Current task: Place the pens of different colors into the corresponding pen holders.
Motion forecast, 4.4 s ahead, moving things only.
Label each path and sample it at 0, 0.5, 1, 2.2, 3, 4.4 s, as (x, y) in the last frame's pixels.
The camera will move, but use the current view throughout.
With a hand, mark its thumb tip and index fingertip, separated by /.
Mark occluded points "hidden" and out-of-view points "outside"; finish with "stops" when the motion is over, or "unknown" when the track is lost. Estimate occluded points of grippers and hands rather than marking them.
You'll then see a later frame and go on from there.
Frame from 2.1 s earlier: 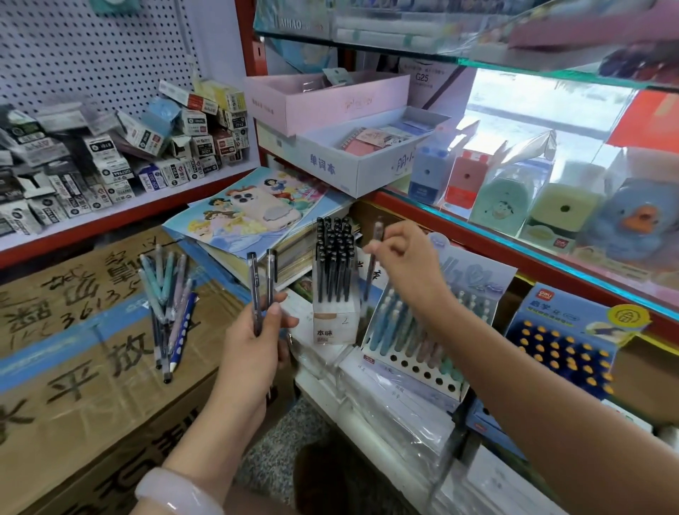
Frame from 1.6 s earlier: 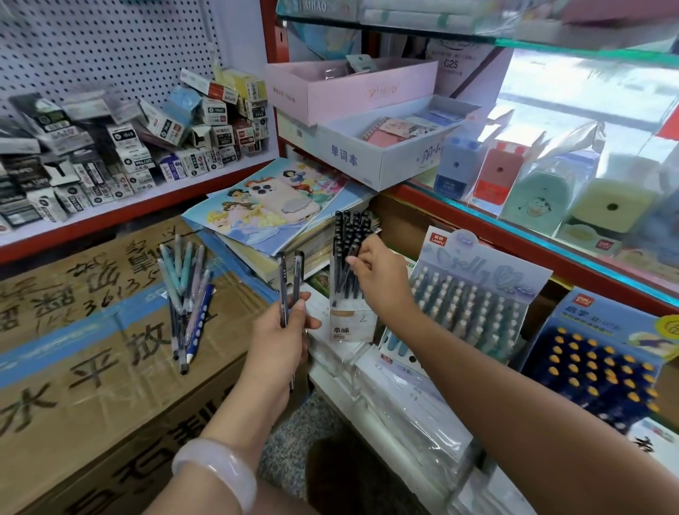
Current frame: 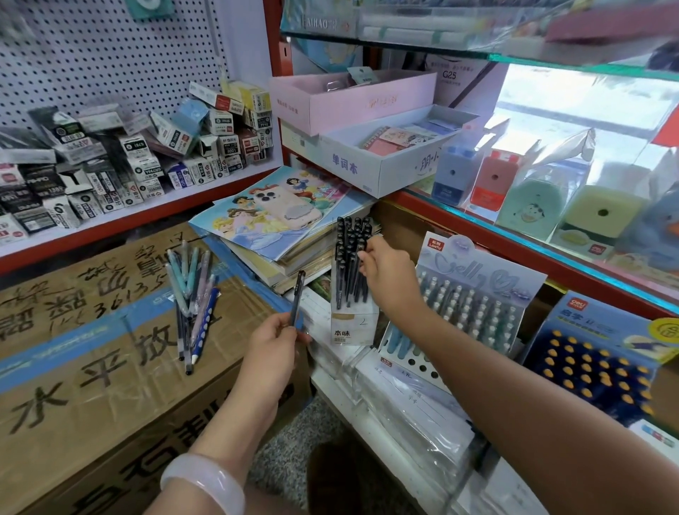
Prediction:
black gel pen: (296, 299) (306, 293) (334, 286) (327, 271) hidden hidden
left hand: (288, 324)/(307, 317) (302, 311)/(309, 300) (307, 318)/(314, 309) (221, 301)/(228, 294) (209, 269)/(174, 274) (124, 216)/(122, 221)
right hand: (362, 248)/(366, 254) (358, 255)/(367, 257) (350, 260)/(346, 272) (308, 240)/(314, 228) (232, 271)/(234, 264) (135, 275)/(141, 289)

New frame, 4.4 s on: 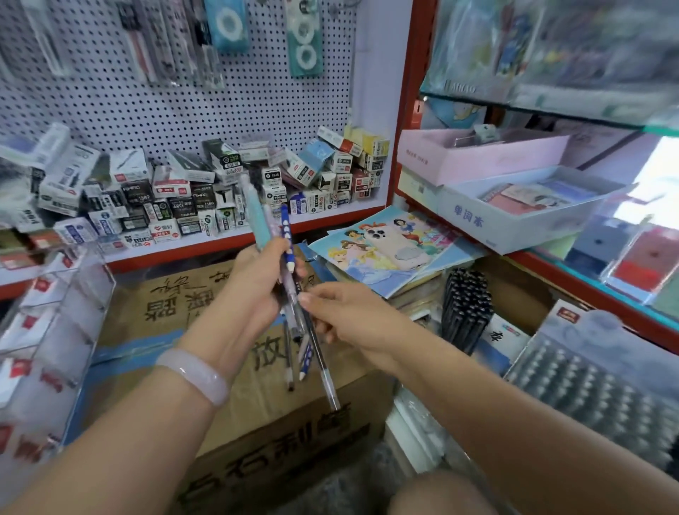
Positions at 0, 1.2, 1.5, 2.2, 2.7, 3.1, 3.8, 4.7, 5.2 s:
black gel pen: (316, 350) (496, 330) (486, 332) hidden hidden hidden hidden hidden hidden
blue dotted pencil: (289, 246) (421, 334) (419, 335) (470, 355) outside outside hidden hidden hidden
pale grey pen: hidden hidden hidden hidden hidden hidden (642, 394) (620, 415) (565, 411)
pastel pink pen: hidden (411, 324) (410, 325) (458, 355) (613, 407) (666, 441) (663, 466) (499, 374) (504, 376)
pastel teal pen: hidden (403, 312) (403, 314) (450, 324) (609, 367) (655, 413) (657, 416) (490, 355) (495, 360)
pale grey-green pen: hidden (388, 284) (387, 285) (441, 299) (602, 328) (650, 374) (648, 387) (478, 330) (483, 337)
left hand: (289, 241)/(291, 246) (421, 338)/(420, 329) (420, 339)/(424, 330) (469, 366)/(473, 357) (626, 415)/(632, 411) (666, 466)/outside outside (503, 388)/(507, 394) (507, 393)/(510, 397)
right hand: (298, 295)/(293, 307) (492, 323)/(494, 325) (489, 318)/(490, 321) (474, 309)/(474, 321) outside outside outside (652, 386)/(644, 385) (576, 386)/(572, 386)

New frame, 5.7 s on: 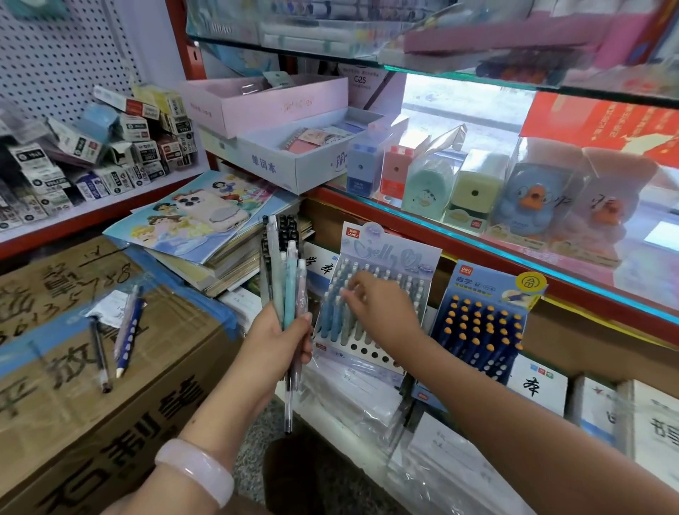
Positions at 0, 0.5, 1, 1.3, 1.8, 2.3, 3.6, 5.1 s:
pastel pink pen: (301, 303) (348, 301) (376, 321) (371, 328) hidden hidden hidden hidden
pastel teal pen: (291, 285) (303, 287) (298, 290) (304, 289) (328, 299) (390, 296) hidden hidden
pale grey-green pen: (276, 263) (290, 267) (283, 268) (290, 269) (310, 283) (306, 266) (353, 295) hidden
pastel teal pen: hidden hidden hidden hidden (319, 297) (311, 286) (349, 320) (316, 309)
left hand: (309, 312)/(308, 317) (317, 307)/(323, 312) (309, 308)/(308, 317) (316, 310)/(316, 321) (337, 316)/(336, 329) (317, 303)/(327, 315) (355, 334)/(355, 350) (322, 321)/(329, 333)
right hand: (340, 287)/(346, 287) (369, 261)/(364, 269) (380, 308)/(384, 307) (373, 317)/(376, 323) (338, 279)/(333, 287) (415, 265)/(413, 269) (367, 248)/(357, 264) (337, 286)/(335, 286)

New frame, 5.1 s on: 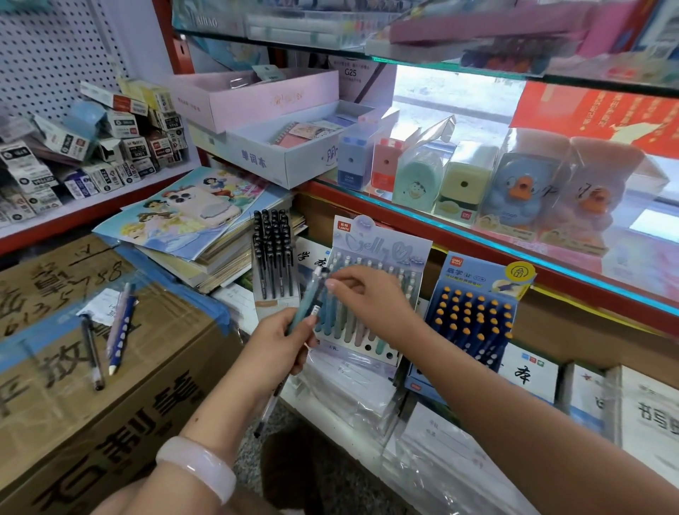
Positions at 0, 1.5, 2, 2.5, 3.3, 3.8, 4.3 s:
pastel teal pen: (307, 303) (400, 331) hidden hidden hidden hidden hidden
black gel pen: hidden (291, 312) (306, 313) (302, 282) (267, 263) stops
black gel pen: hidden (283, 338) (300, 345) (252, 284) (193, 271) (198, 276) (201, 275)
left hand: (313, 314)/(320, 326) (293, 313)/(309, 320) (305, 319)/(317, 312) (249, 300)/(256, 300) (194, 291)/(198, 284) (199, 296)/(202, 287) (203, 297)/(206, 289)
right hand: (327, 279)/(325, 279) (401, 319)/(407, 318) (372, 306)/(383, 326) (322, 244)/(314, 254) (259, 241)/(263, 240) stops

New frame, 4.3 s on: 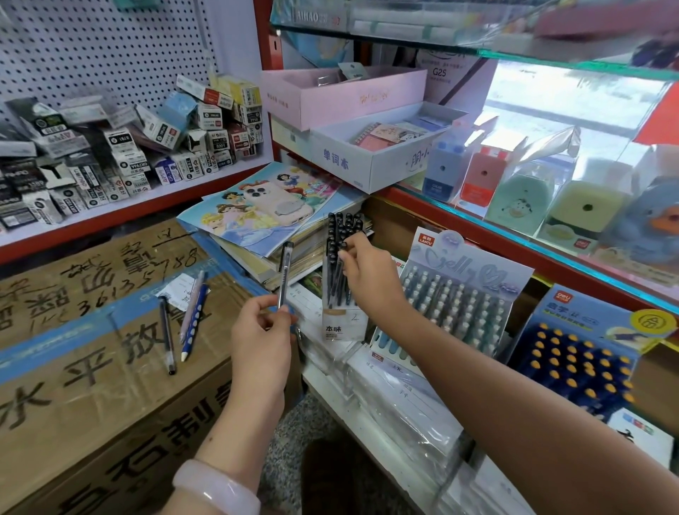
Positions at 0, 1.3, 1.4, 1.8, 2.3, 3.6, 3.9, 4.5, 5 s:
black gel pen: (284, 279) (313, 285) (317, 284) (367, 260) (349, 281) hidden hidden hidden hidden
blue dotted pencil: (194, 322) (194, 322) (194, 322) (194, 322) (194, 322) (246, 270) (286, 279) (389, 301) (586, 375)
pastel pink pen: (192, 306) (192, 306) (192, 306) (192, 306) (192, 306) (249, 260) (306, 260) (395, 270) (441, 291)
black gel pen: (168, 336) (168, 336) (168, 336) (168, 336) (168, 336) (256, 275) (303, 292) (379, 301) (446, 309)
left hand: (283, 301)/(289, 295) (308, 315)/(316, 301) (312, 315)/(320, 302) (296, 285)/(302, 264) (184, 339)/(189, 328) (252, 282)/(259, 284) (303, 292)/(312, 296) (378, 323)/(386, 276) (427, 323)/(444, 316)
right hand: (342, 247)/(344, 245) (321, 261)/(317, 269) (323, 261)/(321, 266) (381, 235)/(381, 236) (346, 268)/(351, 270) (351, 263)/(342, 266) (344, 274)/(332, 279) (391, 269)/(396, 294) (603, 352)/(600, 364)

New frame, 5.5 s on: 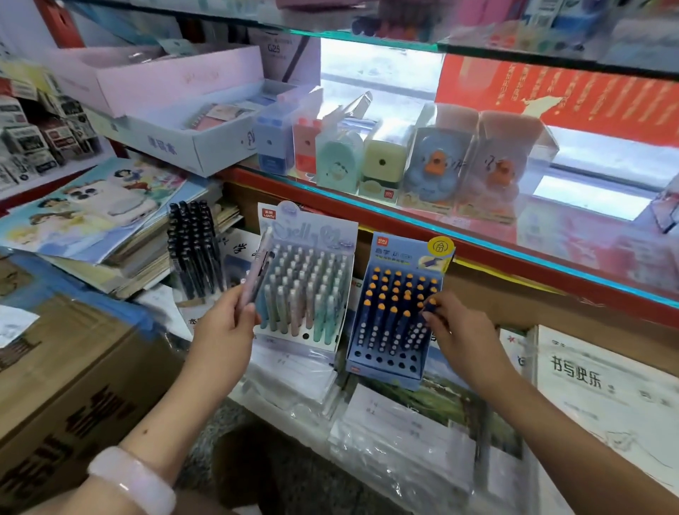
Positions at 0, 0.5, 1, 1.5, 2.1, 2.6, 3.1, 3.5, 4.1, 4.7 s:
pastel pink pen: (256, 269) (266, 272) (288, 284) (132, 234) (31, 280) (39, 282) (43, 284) (104, 260) (275, 278) (301, 306)
black gel pen: (262, 278) (271, 283) (284, 308) (205, 239) (129, 254) (147, 249) (158, 265) hidden hidden hidden
left hand: (252, 296)/(268, 297) (263, 304)/(278, 299) (281, 326)/(296, 321) (142, 265)/(163, 261) (60, 313)/(81, 306) (68, 314)/(89, 304) (71, 318)/(92, 305) (116, 296)/(140, 288) (217, 311)/(216, 287) (206, 328)/(203, 305)
right hand: (424, 310)/(428, 300) (413, 325)/(416, 317) (310, 274)/(303, 275) (256, 188)/(260, 188) (173, 233)/(183, 228) (187, 232)/(196, 227) (194, 251)/(202, 249) (171, 226)/(169, 232) (299, 239)/(295, 244) (307, 289)/(308, 283)

